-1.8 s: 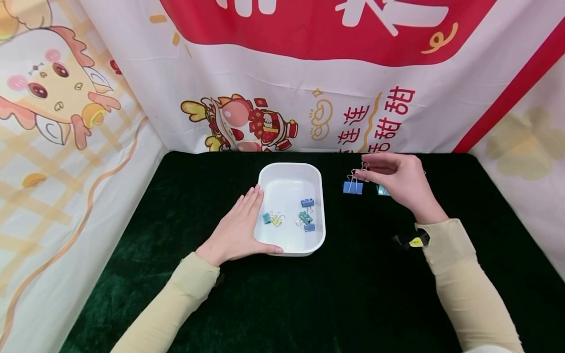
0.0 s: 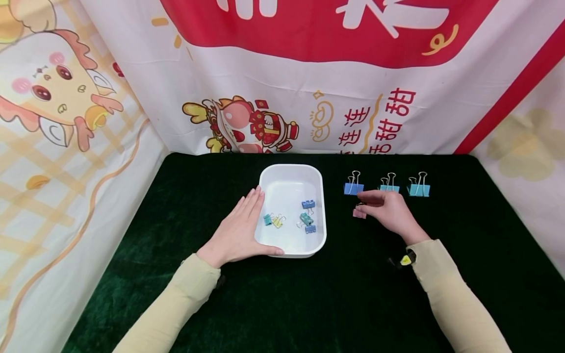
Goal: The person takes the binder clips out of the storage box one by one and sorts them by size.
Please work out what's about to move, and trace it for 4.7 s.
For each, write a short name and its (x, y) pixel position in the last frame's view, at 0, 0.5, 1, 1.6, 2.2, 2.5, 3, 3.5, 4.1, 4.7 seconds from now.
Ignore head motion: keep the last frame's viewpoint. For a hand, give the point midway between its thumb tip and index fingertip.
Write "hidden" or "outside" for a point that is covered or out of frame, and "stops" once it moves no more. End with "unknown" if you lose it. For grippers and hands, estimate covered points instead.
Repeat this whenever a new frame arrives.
medium teal binder clip: (305, 219) (305, 219) (305, 219) (305, 219) (305, 219) (305, 219) (305, 219) (304, 217) (292, 226) (285, 232)
right hand: (353, 201) (350, 188) (334, 190) (309, 207) (293, 214) (291, 214) (292, 219) (293, 218) (284, 219) (277, 224)

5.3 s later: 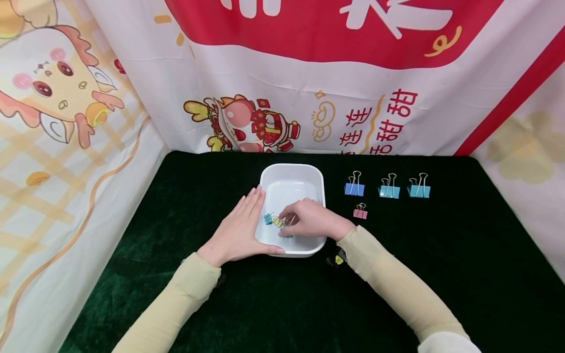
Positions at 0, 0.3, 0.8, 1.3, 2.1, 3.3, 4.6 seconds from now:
medium teal binder clip: (285, 231) (284, 230) (291, 220) (319, 193) (378, 183) (397, 215) (397, 215)
right hand: (275, 227) (277, 228) (283, 218) (312, 194) (372, 181) (390, 210) (354, 197)

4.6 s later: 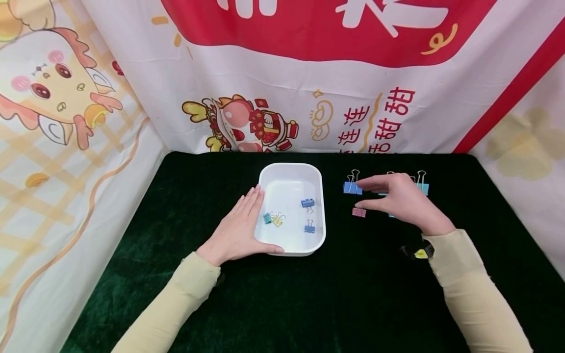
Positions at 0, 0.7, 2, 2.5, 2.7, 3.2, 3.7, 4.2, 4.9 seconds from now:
medium blue binder clip: (307, 203) (307, 203) (304, 203) (291, 227) (290, 228) (290, 229) (288, 223) (311, 191) (378, 154)
right hand: (352, 195) (306, 204) (297, 200) (283, 217) (281, 218) (276, 222) (281, 222) (305, 191) (374, 155)

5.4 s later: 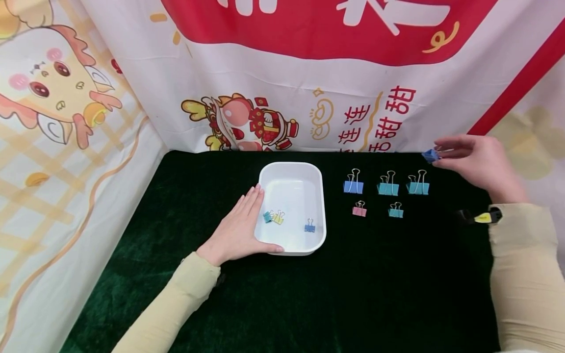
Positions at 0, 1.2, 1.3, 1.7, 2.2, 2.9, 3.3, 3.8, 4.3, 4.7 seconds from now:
medium blue binder clip: (431, 156) (421, 210) stops
right hand: (427, 151) (414, 205) (413, 205) (415, 196) (397, 176) (336, 188) (313, 206) (299, 218) (301, 225) (301, 222)

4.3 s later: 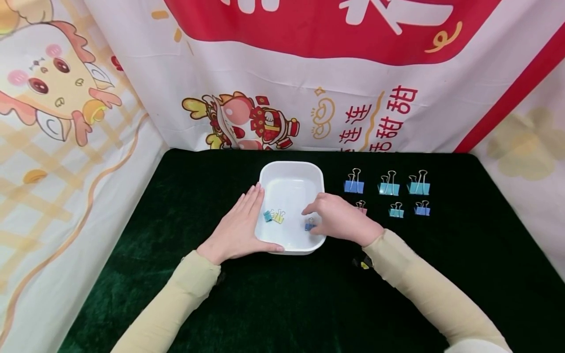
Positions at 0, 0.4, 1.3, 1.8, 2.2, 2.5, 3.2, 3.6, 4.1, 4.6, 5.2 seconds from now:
small blue binder clip: (310, 227) (309, 226) (305, 220) (322, 196) (342, 181) (362, 179) (365, 223) (361, 236) stops
right hand: (302, 225) (302, 222) (301, 222) (317, 196) (338, 181) (357, 179) (361, 218) (355, 230) (358, 221) (356, 195) (312, 196)

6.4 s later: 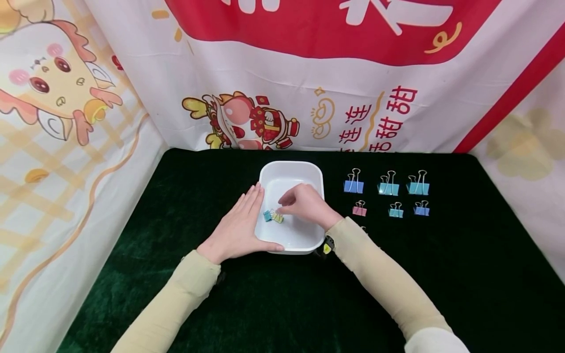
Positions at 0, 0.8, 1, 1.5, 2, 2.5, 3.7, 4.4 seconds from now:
small yellow binder clip: (278, 218) (278, 216) (278, 212) (289, 192) (318, 182) (345, 187) (403, 235) (403, 235)
right hand: (274, 208) (274, 210) (275, 206) (285, 189) (313, 179) (343, 183) (399, 228) (398, 221)

